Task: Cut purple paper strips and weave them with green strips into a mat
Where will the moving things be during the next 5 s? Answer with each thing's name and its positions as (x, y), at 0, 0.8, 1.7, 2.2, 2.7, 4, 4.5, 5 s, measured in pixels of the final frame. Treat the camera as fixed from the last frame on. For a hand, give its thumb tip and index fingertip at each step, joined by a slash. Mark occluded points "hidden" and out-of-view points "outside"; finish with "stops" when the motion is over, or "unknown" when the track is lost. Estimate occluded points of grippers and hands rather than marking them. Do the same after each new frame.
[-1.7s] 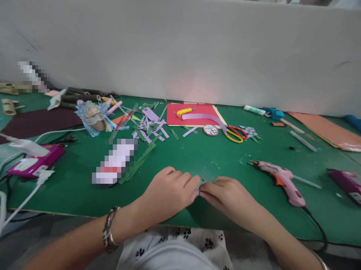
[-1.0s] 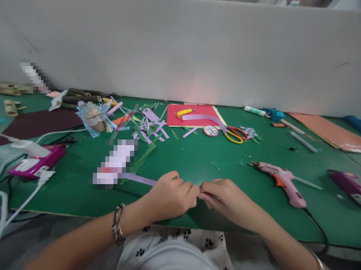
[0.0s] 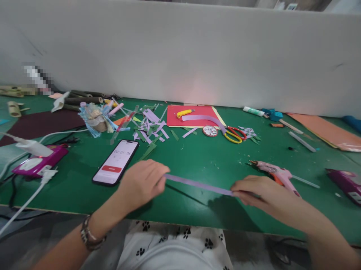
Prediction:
long purple paper strip: (195, 184) (197, 189) (188, 189) (189, 183) (151, 180) (194, 176) (163, 169) (148, 170)
left hand: (164, 174)/(167, 174) (197, 189)/(184, 199) (167, 168)/(169, 167) (163, 160)/(168, 152) (191, 184)/(184, 191) (192, 181)/(178, 190) (156, 169)/(148, 180) (184, 176)/(182, 177)
right hand: (232, 193)/(238, 205) (205, 187)/(204, 198) (206, 188)/(206, 196) (202, 184)/(204, 193) (193, 188)/(201, 200) (197, 178)/(200, 185) (245, 165)/(242, 171) (192, 177)/(199, 184)

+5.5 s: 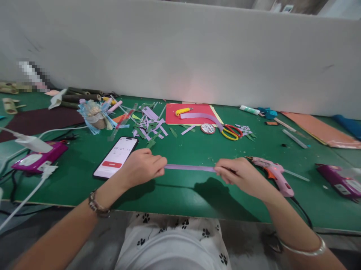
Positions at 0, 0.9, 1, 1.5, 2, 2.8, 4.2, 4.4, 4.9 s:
long purple paper strip: (186, 167) (191, 181) (190, 179) (163, 173) (180, 174) (212, 191) (204, 193) (203, 193) (214, 190)
left hand: (161, 159)/(157, 168) (189, 182)/(180, 191) (186, 181)/(178, 190) (161, 174)/(150, 186) (154, 167)/(148, 178) (185, 143)/(184, 148) (186, 142)/(187, 146) (187, 144)/(188, 147) (187, 146)/(189, 148)
right hand: (214, 167)/(223, 181) (200, 177)/(201, 185) (207, 176)/(205, 184) (242, 159)/(239, 166) (209, 180)/(209, 193) (188, 161)/(187, 168) (183, 157)/(187, 157) (184, 156)/(187, 157) (189, 153)/(192, 155)

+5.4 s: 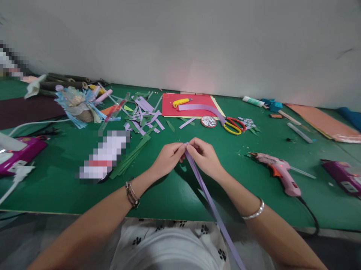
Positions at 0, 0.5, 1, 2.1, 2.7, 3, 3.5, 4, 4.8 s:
long purple paper strip: (213, 205) (194, 206) (196, 208) (194, 203) (192, 199) (193, 199) (194, 194) (190, 188) (183, 178)
left hand: (187, 144)/(183, 159) (188, 142)/(185, 155) (184, 140)/(179, 154) (188, 144)/(184, 155) (190, 143)/(187, 153) (187, 144)/(183, 154) (188, 144)/(186, 155) (186, 141)/(181, 152) (158, 131)/(154, 125)
right hand: (187, 147)/(190, 153) (186, 142)/(193, 154) (184, 143)/(190, 157) (188, 140)/(193, 152) (188, 140)/(193, 152) (184, 144)/(191, 155) (189, 140)/(193, 152) (184, 144)/(190, 155) (190, 141)/(194, 153)

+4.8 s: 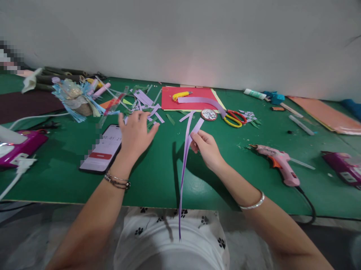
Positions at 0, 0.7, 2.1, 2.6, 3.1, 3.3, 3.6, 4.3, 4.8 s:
long purple paper strip: (183, 169) (175, 174) (182, 171) (181, 167) (184, 162) (184, 160) (180, 153) (180, 151) (182, 151)
left hand: (158, 123)/(153, 117) (183, 137)/(178, 147) (181, 134)/(179, 148) (186, 137)/(185, 152) (186, 138)/(184, 152) (185, 137)/(185, 151) (179, 132)/(176, 145) (180, 131)/(174, 146) (185, 136)/(185, 152)
right hand: (190, 133)/(194, 145) (184, 137)/(190, 149) (182, 138)/(187, 150) (183, 136)/(188, 149) (187, 133)/(191, 147) (184, 136)/(190, 148) stops

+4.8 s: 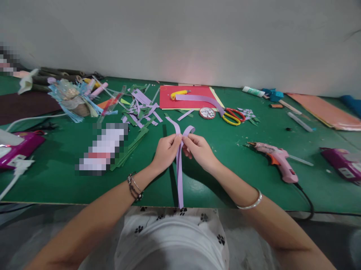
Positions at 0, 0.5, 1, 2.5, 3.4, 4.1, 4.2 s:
left hand: (182, 135)/(183, 151) (185, 136)/(181, 153) (183, 131)/(174, 149) stops

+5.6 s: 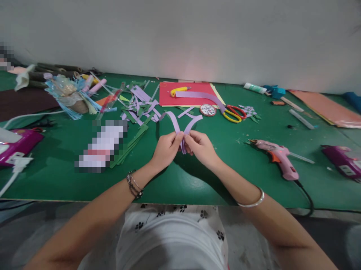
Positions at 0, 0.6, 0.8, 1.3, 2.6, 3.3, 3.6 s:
long purple paper strip: (183, 140) (185, 138) (184, 135) (181, 140) (186, 136) (193, 132) (188, 139)
left hand: (184, 132)/(178, 148) (186, 134)/(182, 148) (185, 134)/(181, 149) (180, 130)/(176, 146) (186, 139)/(180, 152) (125, 124)/(130, 114) (184, 139)/(187, 140)
right hand: (181, 134)/(189, 147) (188, 131)/(192, 142) (185, 132)/(189, 144) (183, 135)/(187, 147) (190, 131)/(193, 141) (190, 140)/(191, 145) (184, 163)/(188, 168)

